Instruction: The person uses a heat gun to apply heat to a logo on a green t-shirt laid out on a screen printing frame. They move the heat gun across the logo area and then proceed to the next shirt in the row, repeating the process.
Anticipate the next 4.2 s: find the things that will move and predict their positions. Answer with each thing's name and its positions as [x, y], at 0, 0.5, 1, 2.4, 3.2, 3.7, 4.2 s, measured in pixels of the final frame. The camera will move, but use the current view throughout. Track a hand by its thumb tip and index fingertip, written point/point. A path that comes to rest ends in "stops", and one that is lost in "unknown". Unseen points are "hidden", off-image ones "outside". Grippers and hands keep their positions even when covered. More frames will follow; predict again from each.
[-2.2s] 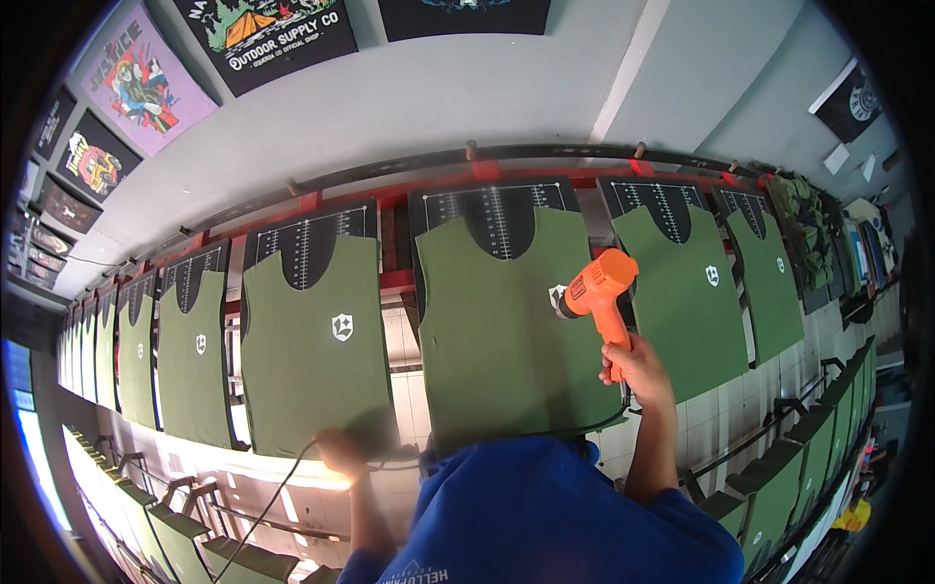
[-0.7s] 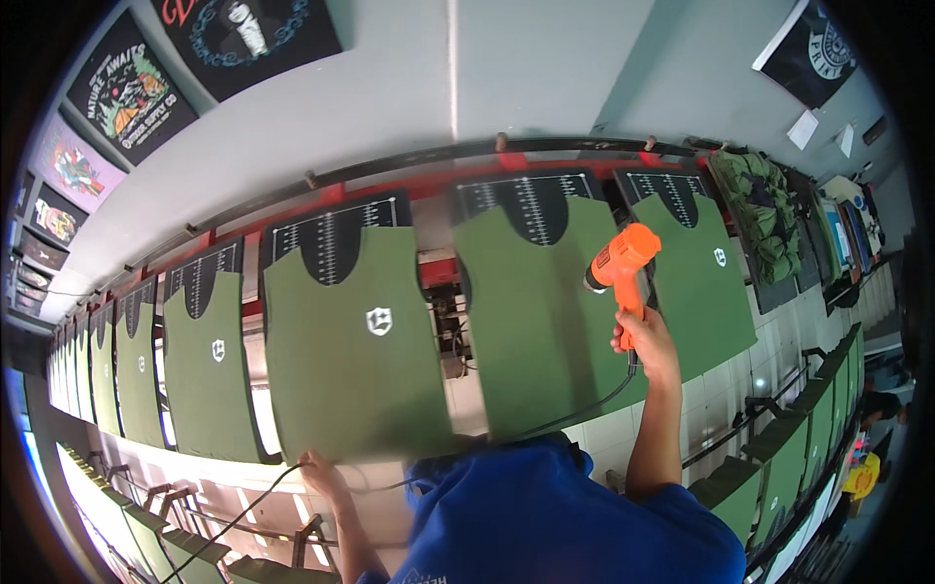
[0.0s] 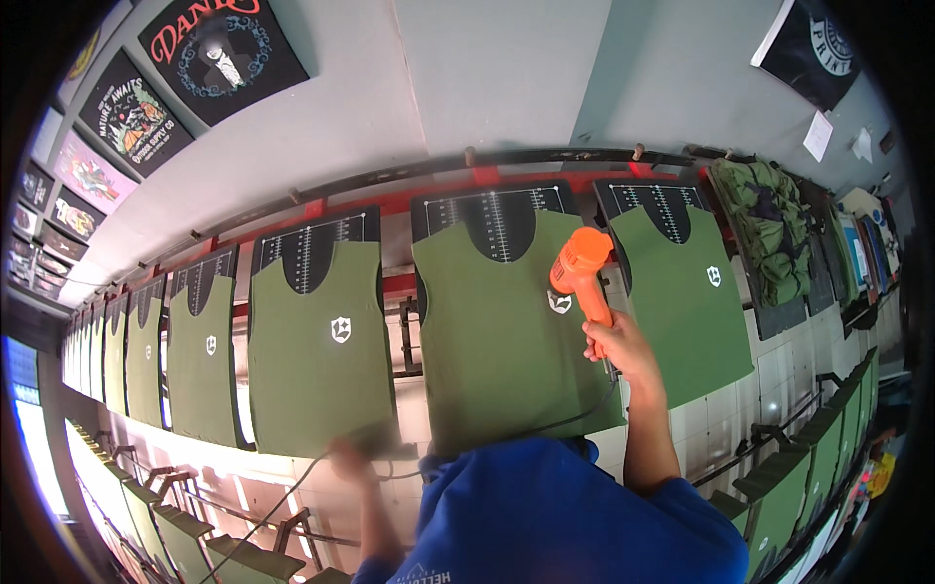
orange heat gun: [583, 272] [591, 271] [595, 280] [583, 278] [448, 246] [608, 268] [739, 278]
black power cord: [324, 456] [319, 453] [322, 451] [326, 449] [336, 428] [382, 454] [400, 482]
left hand: [338, 438]/[337, 441] [337, 438]/[332, 443] [336, 437]/[332, 441] [341, 435]/[338, 440] [349, 423]/[348, 428] [349, 434]/[349, 437] [364, 469]/[363, 473]
right hand: [586, 324]/[586, 325] [596, 321]/[596, 325] [599, 334]/[599, 338] [593, 329]/[594, 329] [513, 272]/[519, 290] [638, 338]/[613, 321] [733, 317]/[726, 301]

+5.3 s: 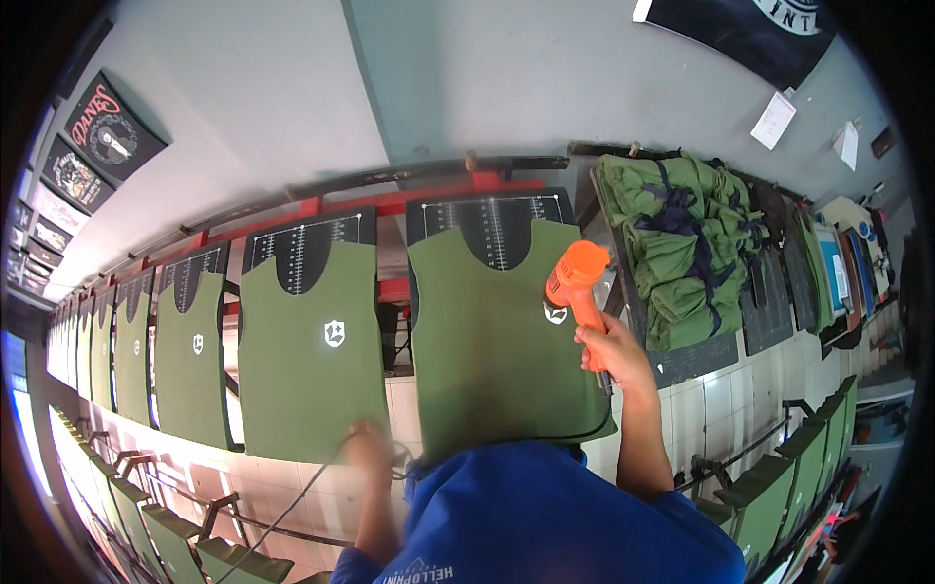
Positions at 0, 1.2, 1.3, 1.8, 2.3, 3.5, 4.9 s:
orange heat gun: [579, 285] [594, 285] [591, 289] [590, 295] [595, 301] [576, 297] [590, 302]
black power cord: [348, 439] [347, 437] [347, 436] [348, 433] hidden [348, 434] [379, 452]
right hand: [582, 328]/[578, 323] [589, 327]/[586, 321] [593, 328]/[589, 322] [593, 336]/[589, 330] [594, 344]/[590, 339] [582, 345]/[578, 337] [579, 348]/[577, 346]

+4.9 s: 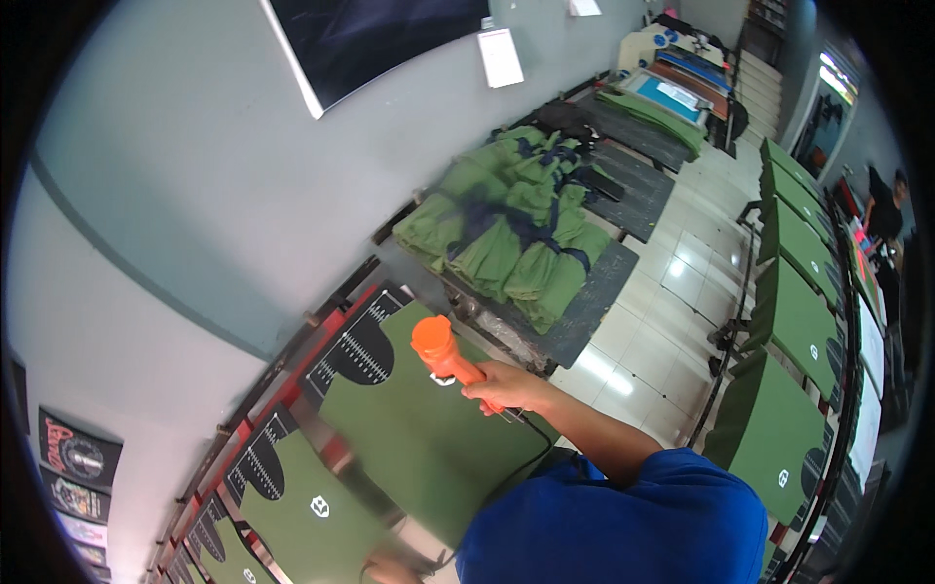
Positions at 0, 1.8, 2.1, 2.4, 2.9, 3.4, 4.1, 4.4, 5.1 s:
orange heat gun: [444, 355] [833, 280] [850, 317] [875, 354] hidden hidden [858, 485] [859, 482] [869, 467]
black power cord: [432, 565] hidden [801, 184] [835, 239] [873, 343] [892, 390] [866, 420] stops
right hand: [464, 393]/[467, 391] [812, 315]/[806, 301] [821, 354]/[822, 350] [844, 391]/[846, 405] [872, 408]/[874, 436] unknown

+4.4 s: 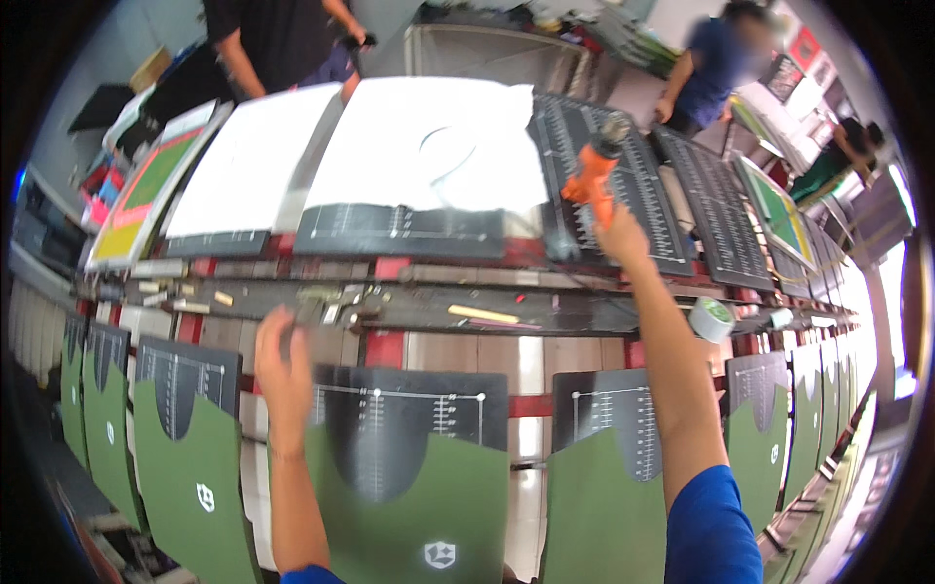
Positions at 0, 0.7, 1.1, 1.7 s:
orange heat gun: [596, 171] [623, 191] stops
left hand: [292, 339]/[285, 318] [437, 575]/[432, 559] outside unknown
right hand: [593, 224]/[613, 209] [561, 573]/[555, 562] outside unknown

